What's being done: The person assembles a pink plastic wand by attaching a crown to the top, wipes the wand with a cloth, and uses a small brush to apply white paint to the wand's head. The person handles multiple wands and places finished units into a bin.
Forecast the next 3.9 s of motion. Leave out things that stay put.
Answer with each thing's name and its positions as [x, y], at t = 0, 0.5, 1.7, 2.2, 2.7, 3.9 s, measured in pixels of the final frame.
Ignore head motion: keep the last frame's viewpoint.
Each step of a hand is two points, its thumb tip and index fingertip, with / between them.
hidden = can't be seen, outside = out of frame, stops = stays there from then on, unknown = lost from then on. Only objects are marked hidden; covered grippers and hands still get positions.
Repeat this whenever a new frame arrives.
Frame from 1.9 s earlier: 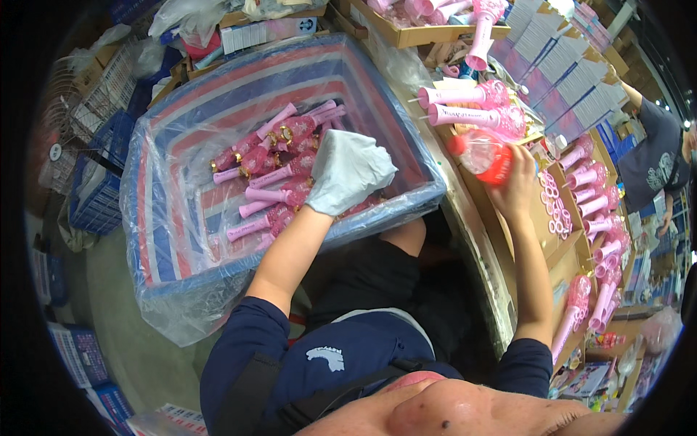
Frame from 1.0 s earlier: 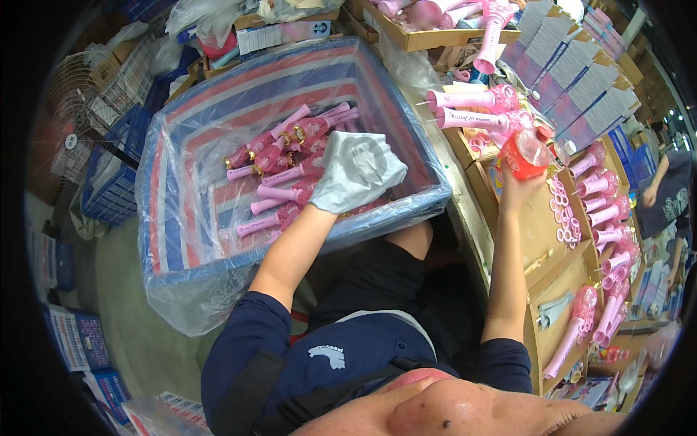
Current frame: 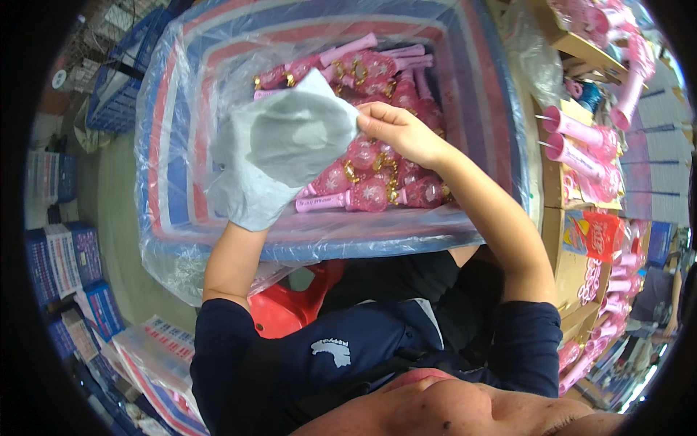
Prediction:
light gray wiping cloth: [285, 147] [275, 142] [458, 287] [471, 293] [483, 296] [457, 335]
pink wand with gold crown: [414, 195] hidden [469, 245] [461, 203] [480, 215] [517, 297]
left hand: [323, 133]/[312, 96] [243, 111]/[284, 94] [482, 248]/[507, 269] [500, 262]/[516, 268] [512, 265]/[518, 272] [480, 345]/[475, 341]
right hand: [361, 126]/[353, 125] [385, 206]/[376, 178] [498, 333]/[506, 320] [430, 315]/[441, 292] [456, 311]/[475, 297] [571, 327]/[565, 294]

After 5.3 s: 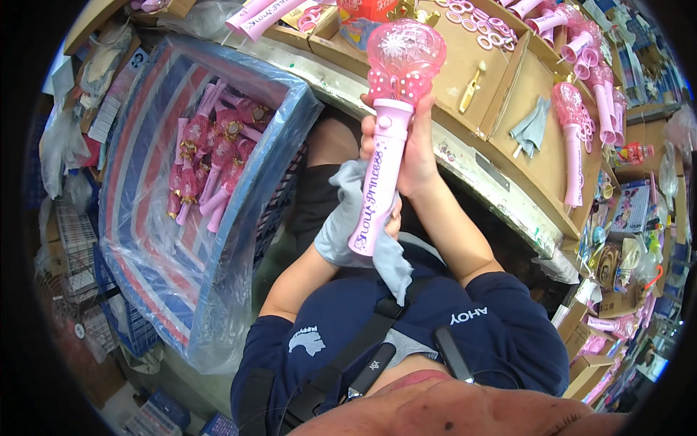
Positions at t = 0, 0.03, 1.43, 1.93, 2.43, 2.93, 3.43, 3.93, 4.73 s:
light gray wiping cloth: [348, 223] [346, 225] [372, 196] [377, 195] [394, 204] [389, 202] [384, 201] stops
pink wand with gold crown: [392, 125] [392, 125] [425, 114] [439, 121] [462, 133] [457, 131] [453, 130] stops
thin dark metal blade: [491, 172] [491, 172] [478, 167] [477, 142] [481, 180] [458, 174] [483, 136] [451, 124] [451, 124]
left hand: [350, 174]/[392, 207] [338, 170]/[392, 211] [381, 146]/[424, 187] [422, 168]/[410, 163] [416, 168]/[443, 205] [413, 168]/[413, 181] [423, 167]/[413, 168] [423, 168]/[416, 171] [420, 165]/[417, 165]
right hand: [441, 98]/[370, 103] [438, 97]/[369, 102] [481, 183]/[488, 177] [472, 162]/[476, 152] [477, 185]/[479, 181] [468, 179]/[473, 176] [486, 155]/[491, 151] [469, 141]/[473, 134] [469, 139]/[475, 134]

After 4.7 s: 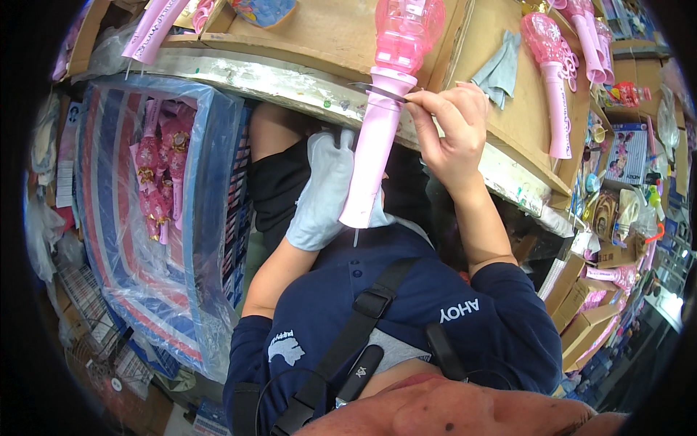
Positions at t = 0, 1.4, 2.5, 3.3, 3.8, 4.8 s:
light gray wiping cloth: [323, 191] [322, 190] [318, 189] [321, 189] [317, 209] [219, 174]
pink wand with gold crown: [389, 89] [384, 89] [378, 89] [380, 88] [355, 81] [321, 162]
thin dark metal blade: [382, 93] [397, 93] [383, 93] [395, 89] [433, 124] [432, 142]
left hand: [356, 149]/[360, 141] [339, 144]/[361, 148] [332, 145]/[353, 150] [332, 142]/[363, 159] [323, 154]/[346, 181] [190, 121]/[237, 87]
right hand: [413, 105]/[418, 99] [415, 105]/[423, 98] [412, 108]/[413, 101] [413, 106]/[416, 98] [455, 137]/[458, 131] [347, 192]/[340, 129]

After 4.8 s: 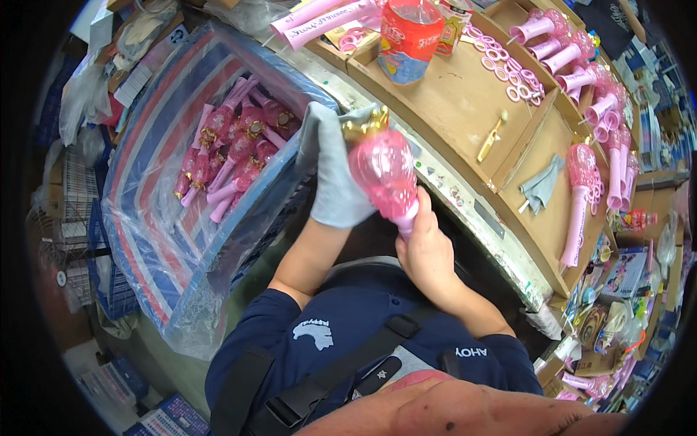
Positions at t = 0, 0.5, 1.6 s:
light gray wiping cloth: [334, 169] [326, 199] [328, 209]
pink wand with gold crown: [396, 205] [393, 225] [395, 235]
left hand: [345, 118]/[377, 117] [322, 146]/[359, 137] [387, 181]/[385, 156]
right hand: [403, 237]/[423, 186] [388, 255]/[389, 206] [416, 268]/[377, 257]

